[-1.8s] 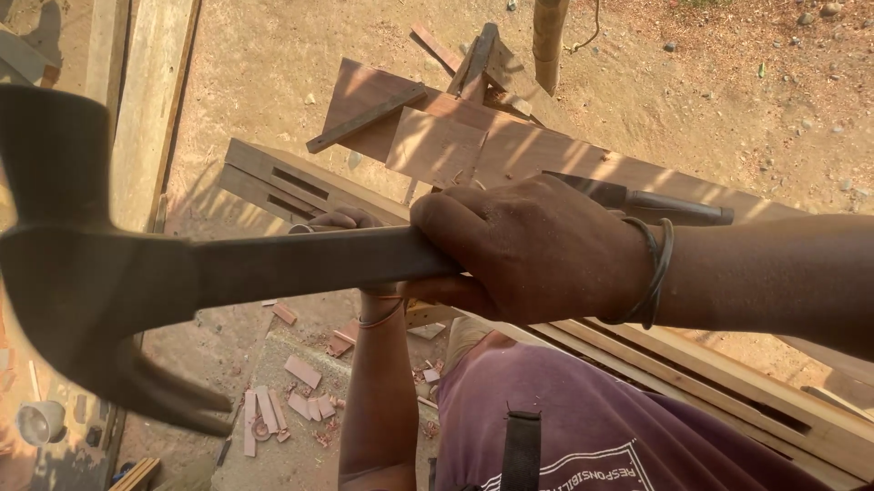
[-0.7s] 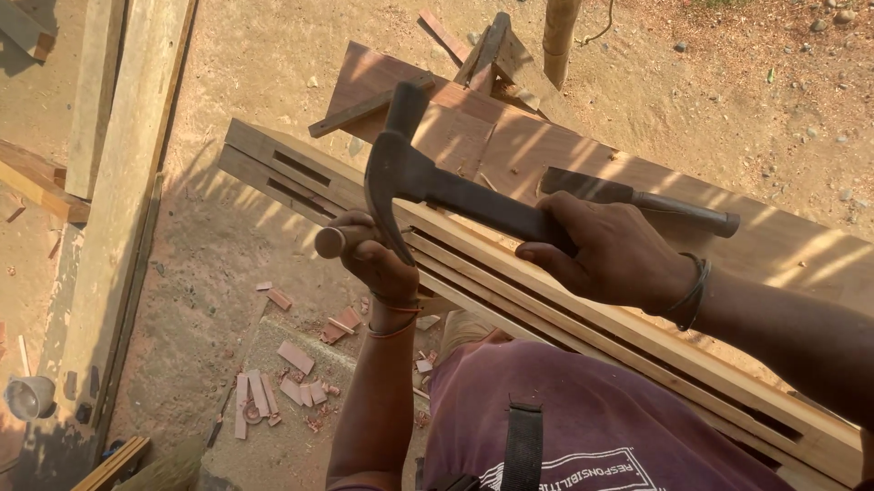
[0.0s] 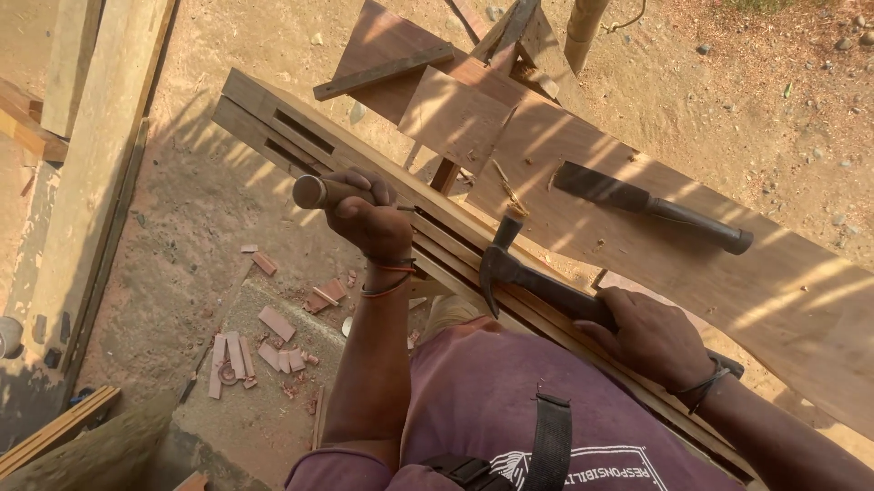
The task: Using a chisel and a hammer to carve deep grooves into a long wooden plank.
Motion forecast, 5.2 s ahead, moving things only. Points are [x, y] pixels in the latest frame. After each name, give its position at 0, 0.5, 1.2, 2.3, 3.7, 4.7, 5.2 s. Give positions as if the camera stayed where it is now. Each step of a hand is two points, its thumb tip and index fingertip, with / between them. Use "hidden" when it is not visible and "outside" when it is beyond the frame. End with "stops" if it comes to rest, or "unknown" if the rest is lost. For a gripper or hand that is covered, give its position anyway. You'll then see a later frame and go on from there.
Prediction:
black claw hammer: [563, 296] [558, 287] [556, 284] [556, 294] [556, 292] [308, 183] [204, 199]
narrow chisel with metal-ringed handle: [347, 198] [344, 182] [310, 157] [275, 166] [280, 166] hidden hidden
left hand: [341, 204]/[358, 178] [354, 188]/[368, 173] [265, 141]/[303, 134] [233, 178]/[288, 149] [263, 174]/[301, 150] [367, 168]/[375, 175] [368, 176]/[364, 166]
right hand: [582, 325]/[608, 309] [573, 323]/[600, 305] [575, 320]/[602, 305] [576, 331]/[602, 315] [573, 330]/[601, 314] [434, 247]/[366, 138] [424, 273]/[325, 192]

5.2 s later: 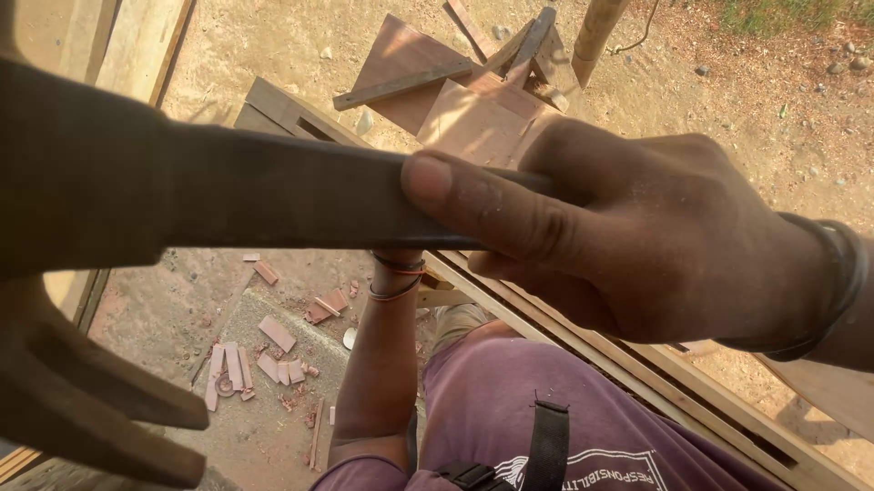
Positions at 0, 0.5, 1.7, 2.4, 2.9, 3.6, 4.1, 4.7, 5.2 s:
black claw hammer: [294, 194] [326, 208] [343, 215] [449, 200] [445, 215] [584, 238] [577, 307] [570, 309] [566, 312]
narrow chisel with metal-ringed handle: hidden hidden hidden hidden hidden [429, 254] [360, 176] [340, 151] [302, 158]
left hand: [398, 183]/[393, 173] [400, 180]/[387, 184] [404, 187]/[393, 187] [403, 187]/[411, 184] [410, 179]/[401, 183] [458, 226]/[441, 232] [383, 148]/[389, 170] [288, 104]/[319, 129] [263, 139]/[304, 140]
right hand: [491, 274]/[422, 188] [493, 279]/[427, 205] [497, 262]/[431, 206] [505, 257]/[441, 193] [505, 257]/[440, 206] [602, 280]/[606, 229] [602, 339]/[601, 302] [592, 343]/[593, 305] [589, 345]/[596, 302]

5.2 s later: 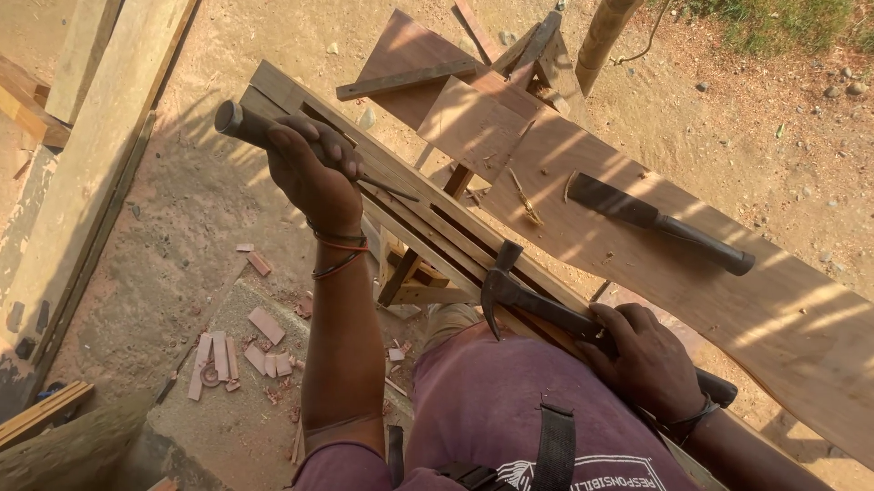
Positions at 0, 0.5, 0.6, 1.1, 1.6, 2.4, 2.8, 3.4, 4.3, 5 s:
black claw hammer: [563, 316] [561, 321] [561, 323] [562, 325] [582, 294] [421, 170] [426, 191] [421, 199] [337, 180] [345, 192]
narrow chisel with metal-ringed handle: [307, 150] [326, 148] [328, 149] [328, 150] [336, 156] hidden hidden [324, 162] hidden [321, 169]
left hand: [270, 129]/[311, 133] [306, 128]/[336, 138] [308, 128]/[337, 139] [317, 129]/[341, 142] [364, 140]/[362, 145] [380, 155]/[377, 147] [382, 163]/[381, 160] [394, 166]/[384, 171] [397, 176]/[378, 176] [371, 173]/[365, 173]
right hand: [584, 350]/[593, 308] [586, 355]/[596, 314] [586, 356]/[596, 315] [586, 357]/[597, 316] [608, 327]/[629, 309] [507, 235]/[546, 178] [484, 233]/[529, 194] [492, 246]/[527, 215] [484, 265]/[517, 214] [468, 267]/[505, 213]

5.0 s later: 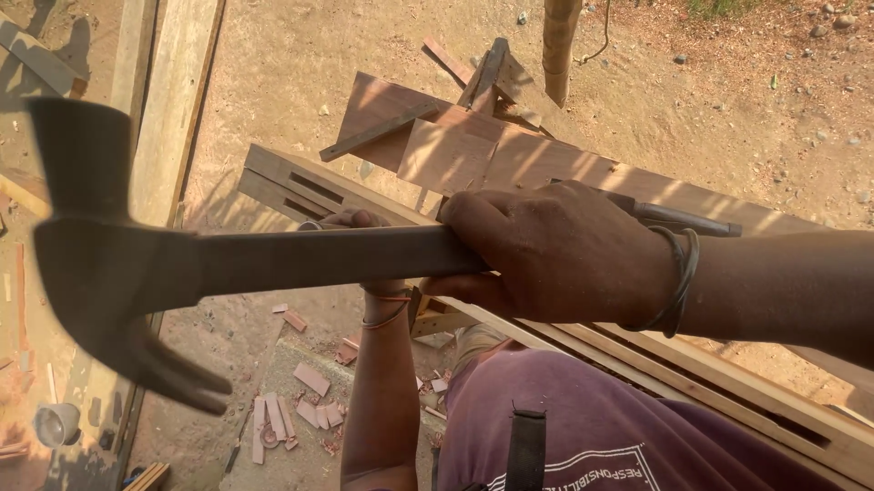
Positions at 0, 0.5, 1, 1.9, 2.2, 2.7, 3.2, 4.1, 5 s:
black claw hammer: [314, 258] [331, 250] [410, 239] [592, 307] [588, 310] [584, 309] [585, 311] [586, 310] [346, 236]
narrow chisel with metal-ringed handle: [313, 226] [313, 222] [325, 217] [345, 210] [297, 219] [313, 215] [312, 211] [311, 207] [327, 211]
left hand: [359, 219]/[353, 221] [360, 217]/[353, 218] [357, 218]/[360, 217] [285, 210]/[325, 201] [244, 230]/[292, 203] [277, 213]/[318, 195] [276, 213]/[317, 193] [283, 214]/[323, 192] [379, 212]/[364, 202]
right hand: [437, 300]/[465, 242] [440, 294]/[470, 245] [472, 279]/[505, 249] [627, 336]/[651, 313] [623, 338]/[647, 315] [619, 337]/[645, 317] [617, 338]/[644, 319] [617, 336]/[644, 316] [464, 282]/[476, 223]

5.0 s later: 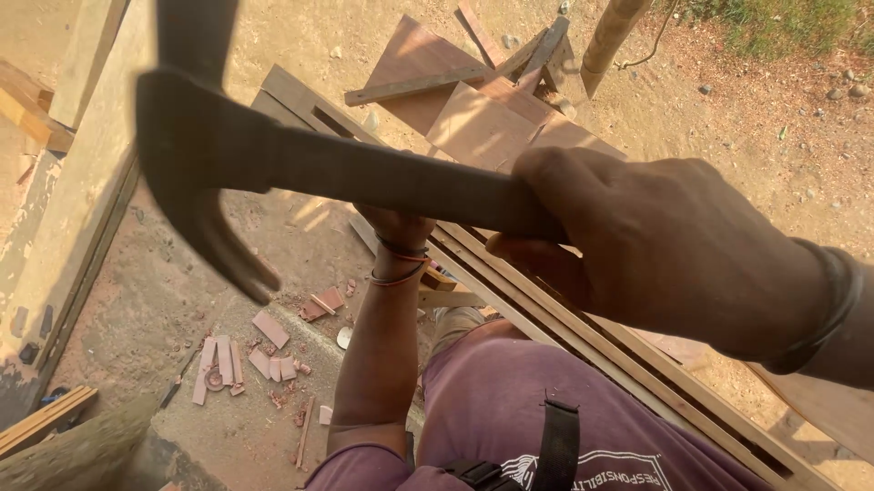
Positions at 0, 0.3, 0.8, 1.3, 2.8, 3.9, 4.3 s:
black claw hammer: [396, 181] [439, 195] [451, 214] [464, 226] [428, 234] [557, 207] [584, 298]
narrow chisel with metal-ringed handle: [352, 155] [356, 158] [362, 173] [368, 187] [382, 192] [392, 200] [364, 152]
left hand: [412, 168]/[395, 155] [411, 161]/[402, 166] [409, 171]/[394, 172] [414, 172]/[401, 176] [420, 181]/[404, 179] [410, 203]/[413, 184] [307, 133]/[358, 138]
right hand: [515, 259]/[541, 199] [512, 262]/[547, 207] [510, 268]/[546, 218] [524, 283]/[550, 240] [543, 292]/[567, 231] [597, 269]/[614, 231] [611, 332]/[631, 316]

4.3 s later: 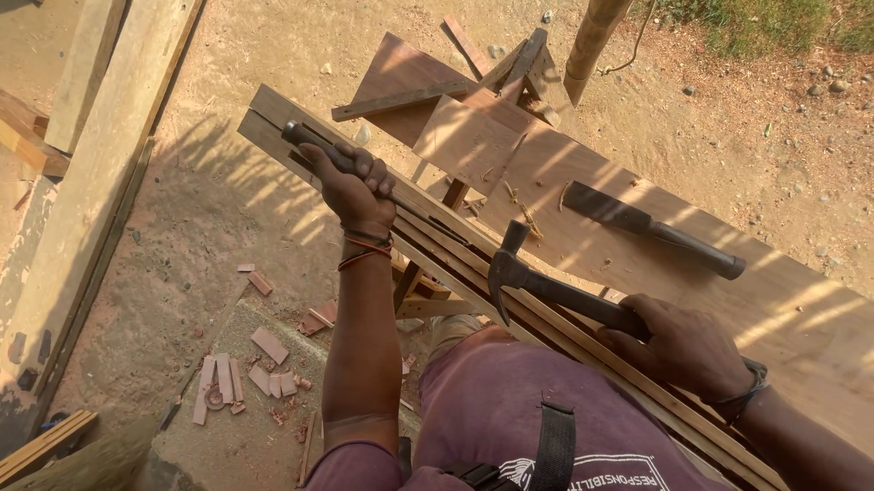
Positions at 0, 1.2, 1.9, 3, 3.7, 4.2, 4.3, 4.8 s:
black claw hammer: [576, 301] [567, 312] [571, 309] [376, 171] [340, 199] [406, 215] [338, 209] [403, 216]
narrow chisel with metal-ringed handle: [352, 166] [319, 166] [327, 167] hidden hidden [326, 179] stops
left hand: [295, 151]/[345, 153] [296, 157]/[333, 151] [339, 164]/[355, 158] [367, 174]/[371, 164] [399, 181]/[389, 183] [395, 183]/[376, 186] [395, 185]/[376, 185] [379, 191]/[373, 182]
right hand: [604, 335]/[623, 317] [599, 349]/[611, 333] [600, 340]/[611, 320] [472, 250]/[409, 151] [469, 270]/[405, 192] [487, 280]/[427, 212] [474, 289]/[429, 210] [489, 259]/[435, 207]

